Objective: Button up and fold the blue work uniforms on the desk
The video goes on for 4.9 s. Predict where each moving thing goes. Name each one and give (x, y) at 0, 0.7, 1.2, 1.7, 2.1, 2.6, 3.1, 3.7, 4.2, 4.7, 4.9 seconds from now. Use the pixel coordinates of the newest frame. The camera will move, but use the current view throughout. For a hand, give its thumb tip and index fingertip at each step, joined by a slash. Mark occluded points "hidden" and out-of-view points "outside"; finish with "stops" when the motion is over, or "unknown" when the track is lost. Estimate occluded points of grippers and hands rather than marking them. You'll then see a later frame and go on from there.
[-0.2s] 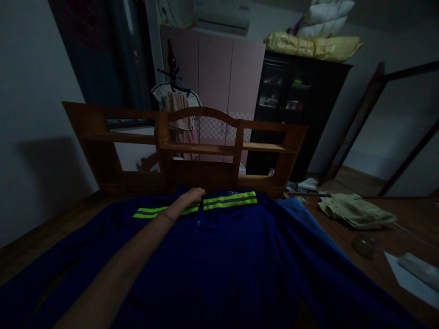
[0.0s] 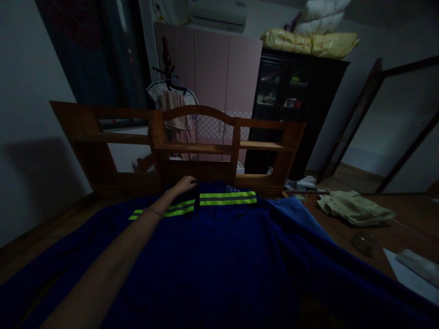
dark blue work jacket with reflective stripes: (202, 260) (203, 259) (204, 258) (194, 252) (192, 255) (196, 261) (198, 263) (196, 266) stops

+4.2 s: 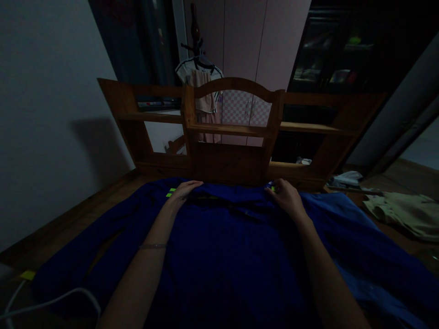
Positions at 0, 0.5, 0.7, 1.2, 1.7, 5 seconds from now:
left hand: (203, 184)/(203, 183) (198, 179)/(198, 176) (196, 179)/(197, 177) (195, 177)/(197, 178) (205, 193)/(202, 181) (247, 211)/(248, 200)
right hand: (269, 190)/(274, 187) (258, 207)/(256, 193) (253, 208)/(249, 189) (257, 195)/(256, 187) (268, 182)/(261, 176) unknown

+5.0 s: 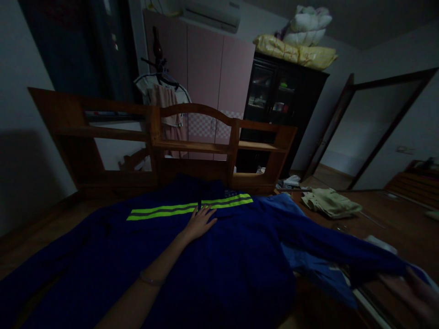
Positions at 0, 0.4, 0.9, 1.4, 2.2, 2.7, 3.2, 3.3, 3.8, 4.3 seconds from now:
dark blue work jacket with reflective stripes: (202, 260) (198, 261) (187, 263) (181, 264) (183, 268) (190, 268) (185, 263) (184, 265) (189, 262) (188, 262)
left hand: (217, 220)/(217, 210) (216, 220)/(217, 210) (198, 198)/(202, 196) (146, 212)/(153, 209) (151, 204)/(149, 217) (161, 213)/(153, 219) unknown

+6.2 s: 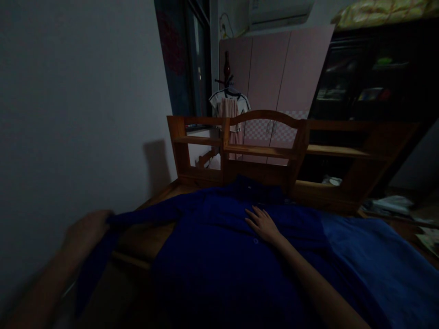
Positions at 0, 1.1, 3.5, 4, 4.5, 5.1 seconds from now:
dark blue work jacket with reflective stripes: hidden (248, 263) (243, 250) (240, 249) (242, 250) (246, 250)
right hand: (248, 221)/(247, 210) (269, 201)/(288, 194) (309, 214)/(309, 217) (319, 211)/(318, 218) unknown

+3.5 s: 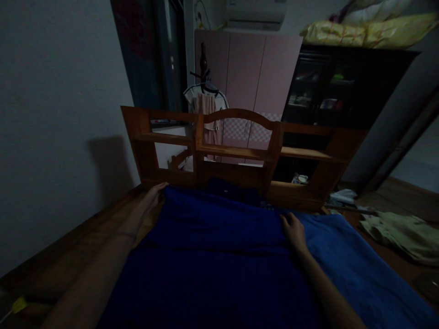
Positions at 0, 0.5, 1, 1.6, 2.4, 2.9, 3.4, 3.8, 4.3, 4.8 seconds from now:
left hand: (171, 184)/(172, 187) (176, 189)/(175, 187) (254, 199)/(255, 197) (303, 207)/(291, 208) (290, 196)/(287, 197) (245, 185)/(245, 189) (180, 207)/(179, 200) (190, 247)/(191, 228) (176, 262)/(175, 240) (175, 261)/(175, 240)
right hand: (282, 216)/(283, 219) (291, 213)/(290, 220) unknown

